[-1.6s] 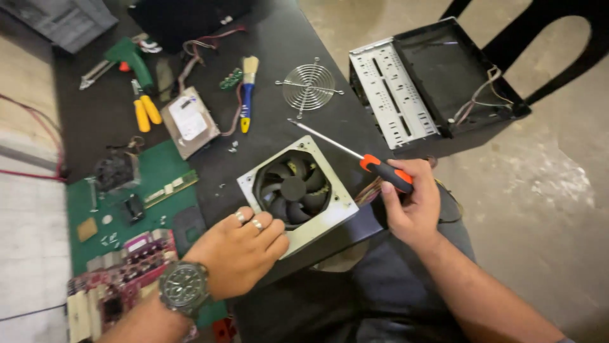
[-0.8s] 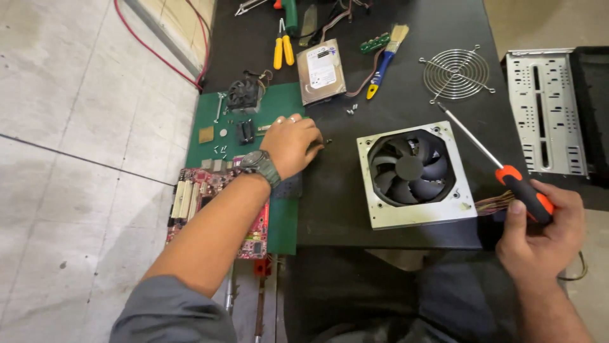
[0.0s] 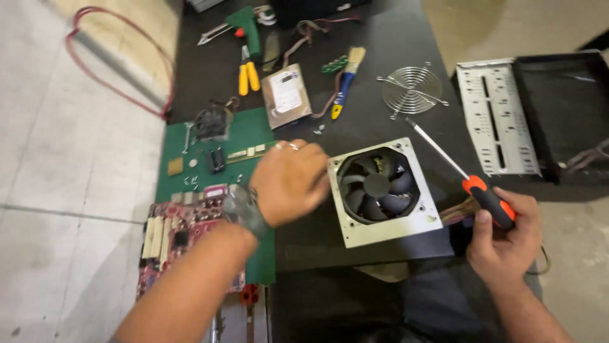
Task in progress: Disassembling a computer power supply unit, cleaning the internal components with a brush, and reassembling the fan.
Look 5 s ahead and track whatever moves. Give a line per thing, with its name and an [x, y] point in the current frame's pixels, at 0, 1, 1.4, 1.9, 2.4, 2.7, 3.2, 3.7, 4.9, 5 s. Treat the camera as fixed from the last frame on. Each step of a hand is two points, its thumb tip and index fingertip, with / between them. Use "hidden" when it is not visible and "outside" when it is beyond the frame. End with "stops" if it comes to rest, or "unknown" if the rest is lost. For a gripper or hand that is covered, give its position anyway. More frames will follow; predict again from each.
orange and black screwdriver: [470, 181] [553, 201] [586, 195] [595, 184] [594, 163] outside [573, 145] [532, 170] [543, 164] [509, 161]
gray metal power supply cover: [383, 192] [385, 179] [384, 164] [368, 59] outside [411, 13] [410, 14] [402, 27] stops
large black power supply fan: [377, 185] [377, 185] [377, 185] [377, 185] [377, 185] [377, 185] [377, 185] [377, 185] [391, 175] [395, 186]
left hand: [337, 182]/[330, 167] [419, 234]/[403, 209] [430, 225]/[400, 192] [377, 54]/[353, 38] [409, 39]/[406, 13] [428, 42]/[424, 20] [432, 40]/[421, 23] [401, 243]/[393, 149] [404, 234]/[388, 124] [406, 249]/[374, 140]
right hand: [486, 210]/[499, 192] [497, 209]/[508, 188] [510, 211]/[521, 190] [521, 212]/[533, 194] [520, 216]/[534, 197] [521, 211]/[533, 195] [516, 214]/[532, 195] [516, 210]/[536, 193] [513, 198]/[527, 179] [494, 187]/[505, 169]

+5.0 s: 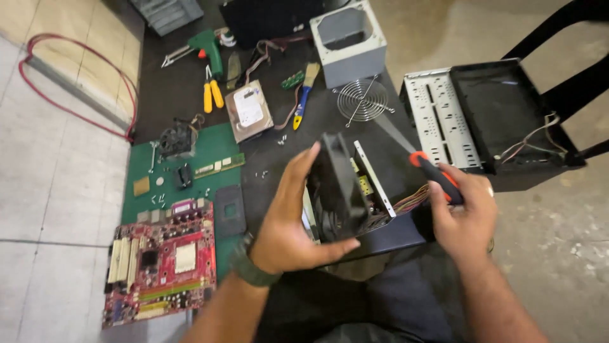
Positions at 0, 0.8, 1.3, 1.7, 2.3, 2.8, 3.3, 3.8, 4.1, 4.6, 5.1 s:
orange and black screwdriver: [416, 156] [380, 166] [339, 147] stops
large black power supply fan: [340, 187] [326, 180] [328, 177] [336, 185] [334, 188] [352, 194] [356, 193] [362, 195] [361, 189] [370, 191] [384, 189]
power supply base with circuit board: [360, 195] [360, 195] [360, 195] [344, 207] [344, 210] [347, 210] [341, 207] [346, 208] [339, 192] [340, 191] [338, 184]
left hand: [354, 243]/[317, 148] [351, 220]/[314, 143] [350, 216]/[315, 145] [352, 215]/[320, 148] [351, 209]/[325, 155] [368, 219]/[340, 162] [373, 222]/[346, 163] [377, 226]/[350, 164] [373, 227]/[346, 165] [380, 226]/[354, 164] [391, 230]/[369, 162]
right hand: [435, 183]/[442, 166] [393, 174]/[391, 162] [357, 245]/[363, 236] [357, 233]/[371, 232] [361, 233]/[376, 239] [367, 236]/[380, 233] [366, 239]/[375, 228] [375, 240]/[383, 232] [378, 237]/[389, 236] [389, 241]/[399, 246] [388, 243]/[394, 242]

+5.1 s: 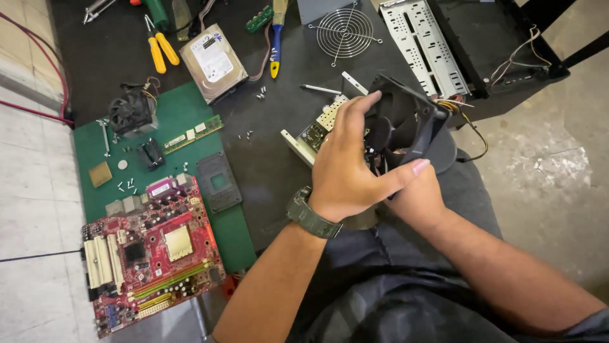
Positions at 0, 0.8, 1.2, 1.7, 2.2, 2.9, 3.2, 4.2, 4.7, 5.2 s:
large black power supply fan: [402, 122] [400, 123] [401, 121] [413, 130] [389, 127] [354, 135] [307, 181] [274, 203] [257, 207] [244, 200]
power supply base with circuit board: [335, 133] [334, 132] [332, 134] [333, 135] [357, 137] stops
left hand: [419, 166]/[379, 94] [414, 156]/[379, 94] [416, 157]/[381, 95] [421, 165]/[393, 102] [395, 145]/[382, 95] [372, 183]/[343, 104] [324, 220]/[294, 150] [309, 234]/[248, 191] [289, 230]/[223, 196] [261, 233]/[212, 216]
right hand: [391, 188]/[397, 186] [398, 190]/[400, 181] [392, 178]/[397, 182] [392, 179]/[391, 175] [388, 171]/[396, 171] [399, 193]/[405, 197] [401, 209]/[392, 201] [332, 246]/[330, 242] [326, 243]/[327, 238] [330, 242]/[329, 235]

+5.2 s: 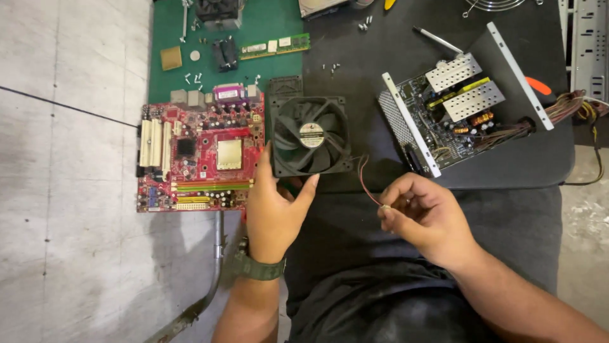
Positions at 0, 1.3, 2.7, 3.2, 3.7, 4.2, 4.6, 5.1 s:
large black power supply fan: [310, 135] [325, 139] stops
left hand: [316, 176]/[271, 140] [360, 218]/[360, 209] [356, 224]/[351, 218] [354, 216]/[350, 207] [354, 211]/[347, 201] [339, 202]/[341, 197] [329, 194]/[333, 187] [327, 192]/[330, 186]
right hand: [383, 212]/[385, 205] [362, 222]/[366, 212] [354, 223]/[354, 218] [356, 215]/[360, 211] [348, 212]/[357, 205] [347, 208]/[347, 198] [341, 200]/[334, 185] [338, 194]/[338, 188]

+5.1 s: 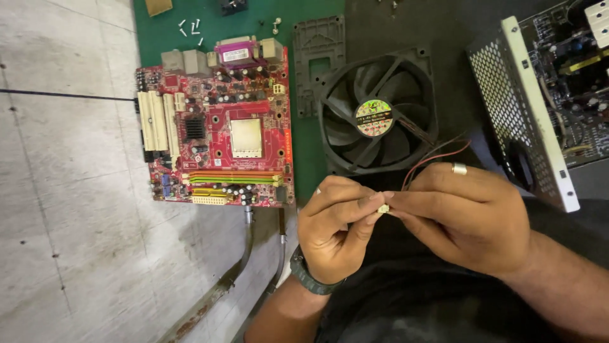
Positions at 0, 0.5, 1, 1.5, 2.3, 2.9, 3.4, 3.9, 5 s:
large black power supply fan: [374, 117] [374, 117] [374, 117] [374, 117] [382, 119] [369, 101] outside outside outside
left hand: [377, 210]/[381, 203] [381, 209]/[386, 207] [373, 223]/[376, 211] [369, 196]/[363, 183] [384, 176]/[375, 177] [375, 171]/[367, 155] outside outside outside
right hand: [391, 210]/[392, 203] [391, 212]/[398, 207] [430, 249]/[418, 236] outside outside outside outside outside outside

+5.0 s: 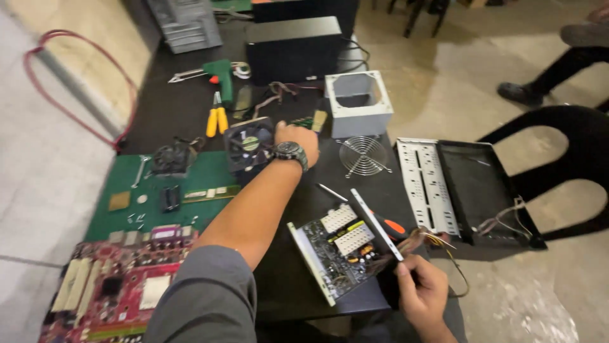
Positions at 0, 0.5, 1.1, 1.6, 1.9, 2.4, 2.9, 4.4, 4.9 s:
power supply base with circuit board: [344, 244] [344, 244] [344, 244] [343, 250] [347, 255] [350, 267] [350, 265] [356, 267] [358, 269]
blue and yellow paintbrush: [315, 129] [310, 160] [402, 309] [439, 312] [424, 312] [398, 275] [394, 258] [403, 276] [392, 300]
left hand: [315, 146]/[310, 150] [309, 177]/[306, 183] [360, 323]/[339, 312] [334, 304]/[316, 274] [341, 291]/[324, 270] [344, 241]/[370, 213] stops
right hand: [402, 265]/[401, 278] [408, 267]/[406, 280] [399, 331]/[390, 316] [456, 335]/[447, 319] [428, 326]/[429, 313] [388, 270]/[396, 268] [381, 251]/[390, 254] [395, 269]/[388, 270] [388, 311]/[372, 288]

